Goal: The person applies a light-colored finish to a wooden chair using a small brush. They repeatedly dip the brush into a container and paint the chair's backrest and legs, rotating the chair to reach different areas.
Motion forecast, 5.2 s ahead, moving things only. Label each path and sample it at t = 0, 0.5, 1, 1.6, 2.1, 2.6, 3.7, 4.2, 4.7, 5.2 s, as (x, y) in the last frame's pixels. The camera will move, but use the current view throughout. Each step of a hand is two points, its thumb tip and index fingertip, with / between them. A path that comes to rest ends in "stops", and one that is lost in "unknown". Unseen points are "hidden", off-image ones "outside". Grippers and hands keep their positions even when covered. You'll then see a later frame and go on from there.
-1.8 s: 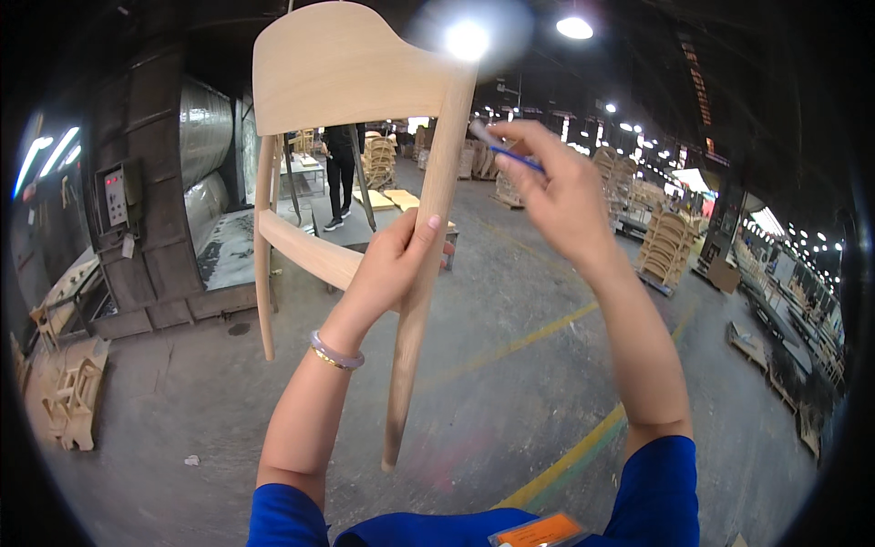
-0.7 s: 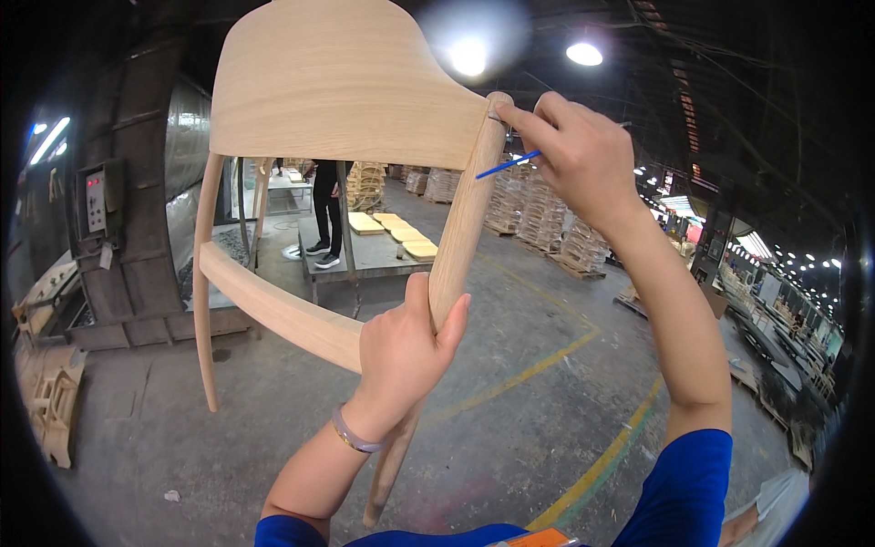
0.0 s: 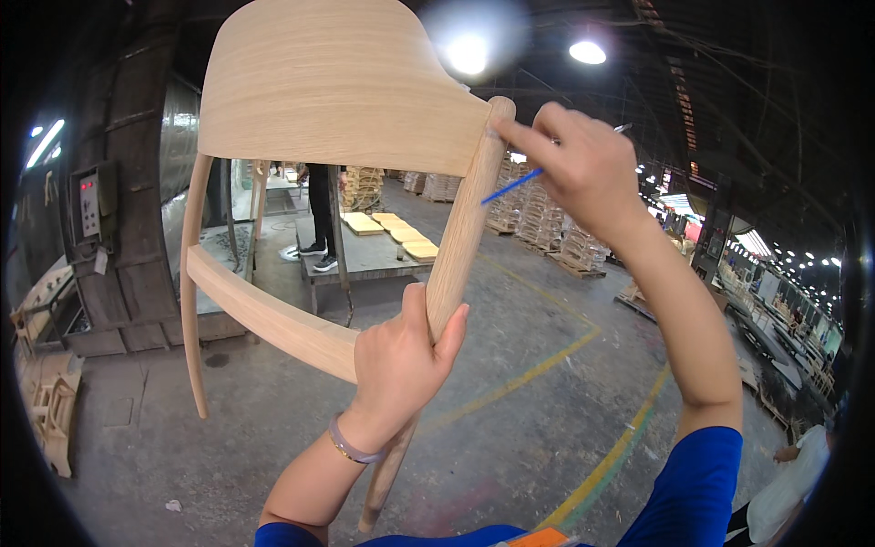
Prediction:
light wooden chair back frame: (331, 141) (330, 143) (328, 144) (325, 143) (321, 144) (328, 140) (316, 147) (317, 142) stops
thin blue paintbrush: (541, 170) (557, 172) (553, 175) (546, 160) (533, 180) (471, 308) (589, 113) (563, 96) (557, 85) (552, 81)
small folded gray sandpaper: (498, 129) hidden hidden hidden hidden (412, 304) (430, 312) (424, 301) (423, 295) (419, 288)
left hand: (462, 311)/(427, 305) (464, 325)/(428, 315) (465, 327)/(425, 318) (452, 322)/(415, 313) (444, 314)/(408, 310) (436, 299)/(406, 295) (432, 303)/(400, 306) (426, 294)/(393, 300) (430, 288)/(395, 298) (424, 283)/(392, 290)
right hand: (539, 146)/(501, 118) (549, 146)/(524, 123) (545, 150)/(519, 130) (541, 141)/(516, 118) (525, 156)/(496, 130) (455, 301)/(456, 286) (518, 89)/(524, 95) (485, 91)/(497, 95) (485, 86)/(493, 88) (483, 80)/(490, 81)

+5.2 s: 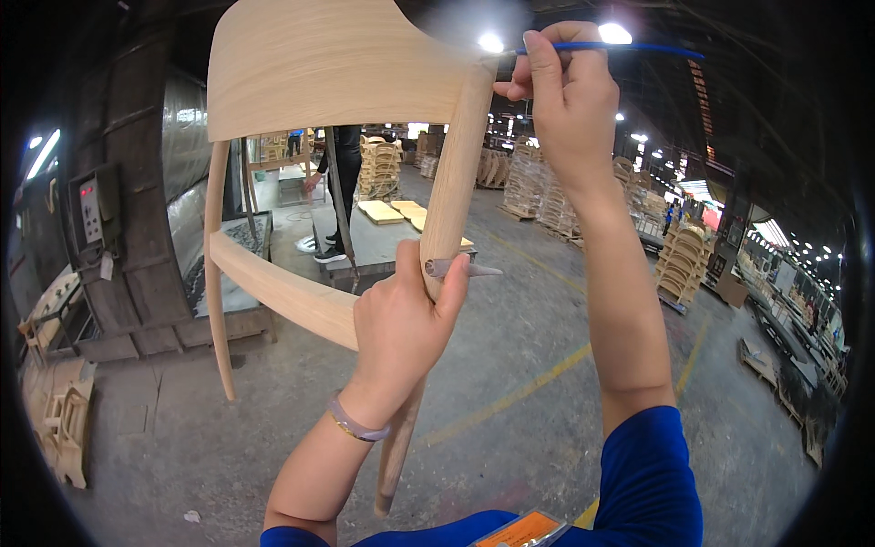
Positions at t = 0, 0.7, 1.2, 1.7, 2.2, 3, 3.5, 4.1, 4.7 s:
light wooden chair back frame: (335, 105) (333, 108) (333, 105) (326, 108) (324, 109) (318, 112) (317, 112) (312, 112) (304, 114)
thin blue paintbrush: (599, 46) (583, 64) (579, 69) (560, 74) (545, 82) (519, 87) (517, 83) (532, 70) (443, 42)
small folded gray sandpaper: (458, 268) (450, 264) (449, 258) (440, 252) (432, 248) (420, 239) (415, 234) (403, 229) (392, 223)
left hand: (464, 262)/(427, 271) (453, 257)/(420, 262) (454, 251)/(417, 262) (445, 246)/(410, 257) (436, 242)/(401, 253) (423, 233)/(393, 240) (419, 228)/(390, 239) (408, 220)/(382, 233) (395, 217)/(370, 230)
right hand: (527, 42)/(532, 44) (526, 58)/(520, 56) (519, 61)/(517, 55) (499, 65)/(497, 59) (486, 70)/(484, 63) (467, 80)/(464, 70) (460, 76)/(455, 71) (486, 56)/(472, 50) (391, 65)/(422, 56)

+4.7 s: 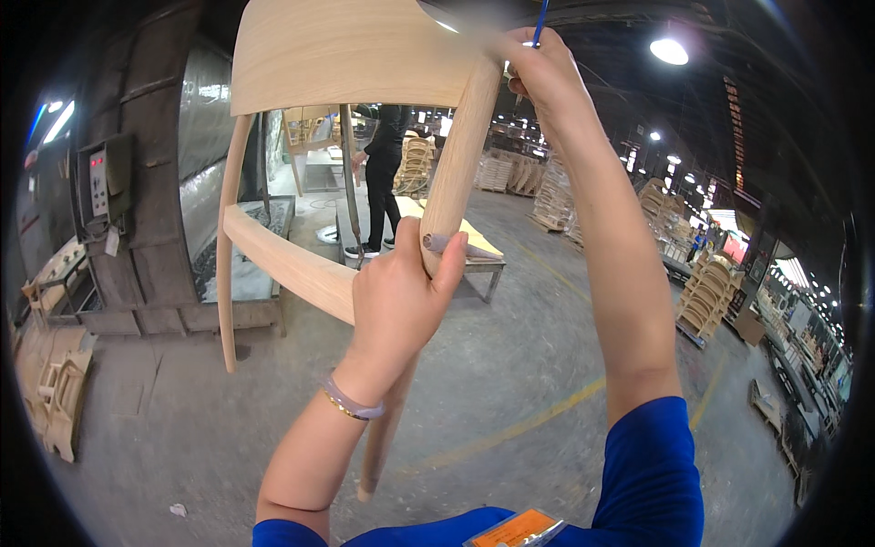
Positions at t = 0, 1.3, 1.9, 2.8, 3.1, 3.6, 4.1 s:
light wooden chair back frame: (350, 85) (333, 106) (314, 111) (314, 124) (317, 123) (313, 124) hidden
thin blue paintbrush: (540, 25) (474, 80) (463, 78) (441, 111) (440, 125) (447, 315) (489, 545)
small folded gray sandpaper: (455, 246) (450, 70) (448, 69) (435, 101) (434, 114) (464, 313) hidden
left hand: (462, 240)/(424, 250) (416, 248)/(388, 249) (406, 249)/(379, 250) (401, 259)/(374, 261) (402, 256)/(376, 258) (382, 251)/(362, 234) (474, 537)/outside
right hand: (474, 38)/(506, 38) (487, 87)/(472, 64) (469, 83)/(450, 62) (467, 108)/(426, 96) (464, 114)/(434, 106) (453, 312)/(440, 292) outside/(483, 546)

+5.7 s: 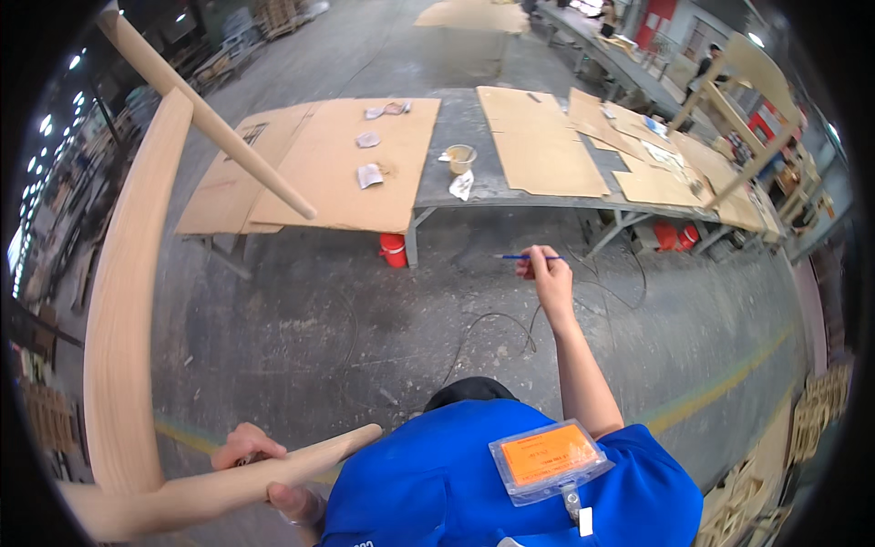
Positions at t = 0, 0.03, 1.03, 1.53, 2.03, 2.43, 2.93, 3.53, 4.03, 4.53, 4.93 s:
light wooden chair back frame: (126, 287) (125, 283) (51, 307) (46, 322) (40, 328) (41, 341) (38, 354) (39, 364) (38, 372) (42, 406) hidden
thin blue paintbrush: (530, 257) (524, 247) (480, 154) (500, 159) (492, 152) (494, 157) (472, 135) (473, 150) (480, 200) (480, 192) (382, 225)
left hand: (280, 492)/(249, 443) (279, 490)/(248, 442) outside (227, 514)/(215, 514) (227, 508)/(217, 509) (230, 508)/(220, 509) (233, 503)/(226, 506) (233, 502)/(227, 505) (236, 506)/(230, 510) outside outside
right hand: (528, 256)/(526, 263) (524, 242)/(521, 250) (467, 148)/(469, 152) (471, 159)/(473, 157) (467, 160)/(467, 160) (465, 154)/(465, 154) (481, 117)/(479, 123) (483, 137)/(481, 146) (496, 195)/(490, 199) (496, 185)/(488, 191) (392, 205)/(390, 214)

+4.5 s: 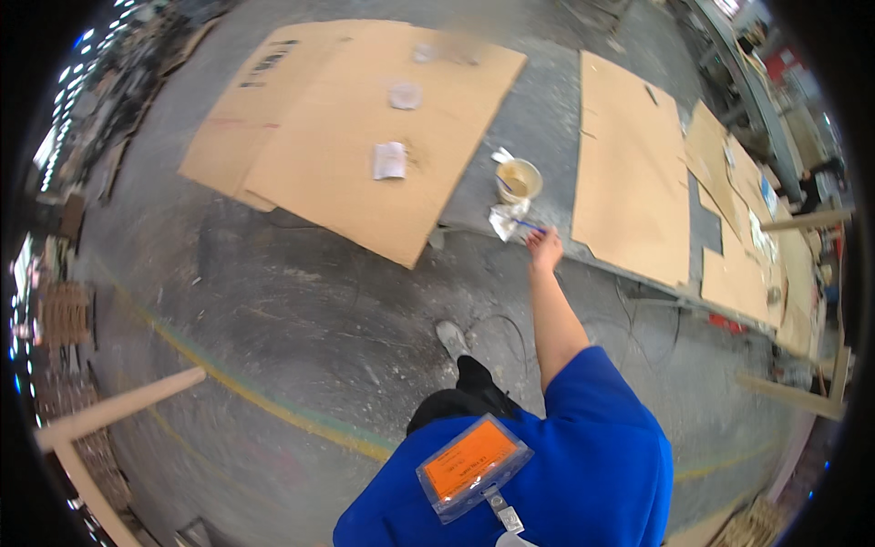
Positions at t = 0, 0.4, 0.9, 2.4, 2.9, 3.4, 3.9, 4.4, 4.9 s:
thin blue paintbrush: (529, 226) (364, 292) outside hidden hidden hidden hidden hidden hidden
right hand: (553, 227)/(540, 228) (382, 271)/(376, 283) unknown

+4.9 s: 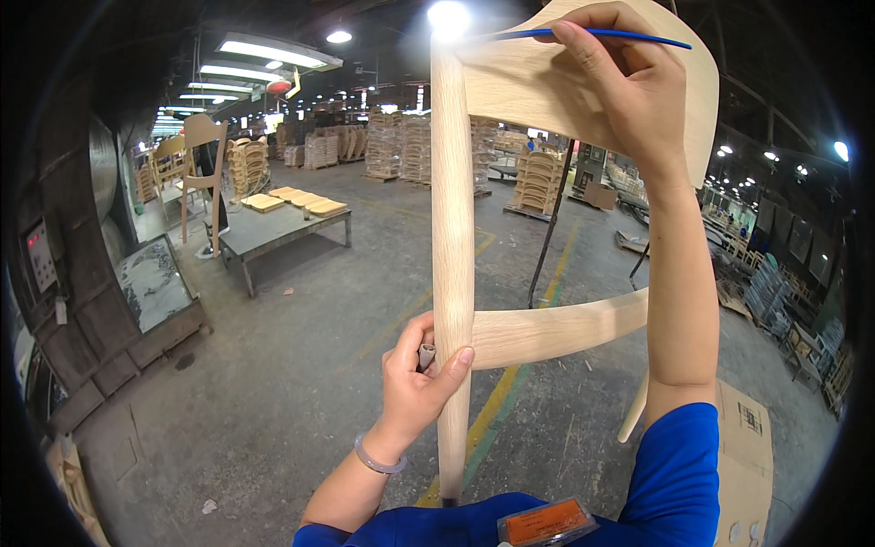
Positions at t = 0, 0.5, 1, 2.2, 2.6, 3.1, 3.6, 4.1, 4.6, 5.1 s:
light wooden chair back frame: (567, 112) (559, 112) (532, 111) (586, 128) (596, 127) (586, 124) (580, 122) (572, 119) (557, 118) (540, 120)
thin blue paintbrush: (577, 33) (677, 72) (721, 248) (775, 220) (787, 198) (770, 172) (765, 159) (762, 152) (755, 148) (726, 142)
small folded gray sandpaper: (427, 356) (400, 322) (345, 255) (578, 325) (601, 340) (595, 349) (590, 349) (584, 347) (573, 346) (554, 327)
left hand: (471, 348)/(448, 314) (436, 309)/(424, 296) (365, 235)/(368, 237) (601, 317)/(600, 296) (619, 328)/(629, 311) (611, 333)/(625, 317) (604, 333)/(619, 317) (596, 331)/(615, 313) (584, 329)/(603, 310) (569, 310)/(579, 296)
right hand: (558, 30)/(562, 33) (706, 85)/(679, 54) (748, 257)/(727, 235) (761, 198)/(760, 191) (769, 176)/(762, 169) (756, 154)/(746, 145) (748, 140)/(744, 141) (738, 132)/(735, 133) (732, 128)/(729, 129) (712, 130)/(700, 127)

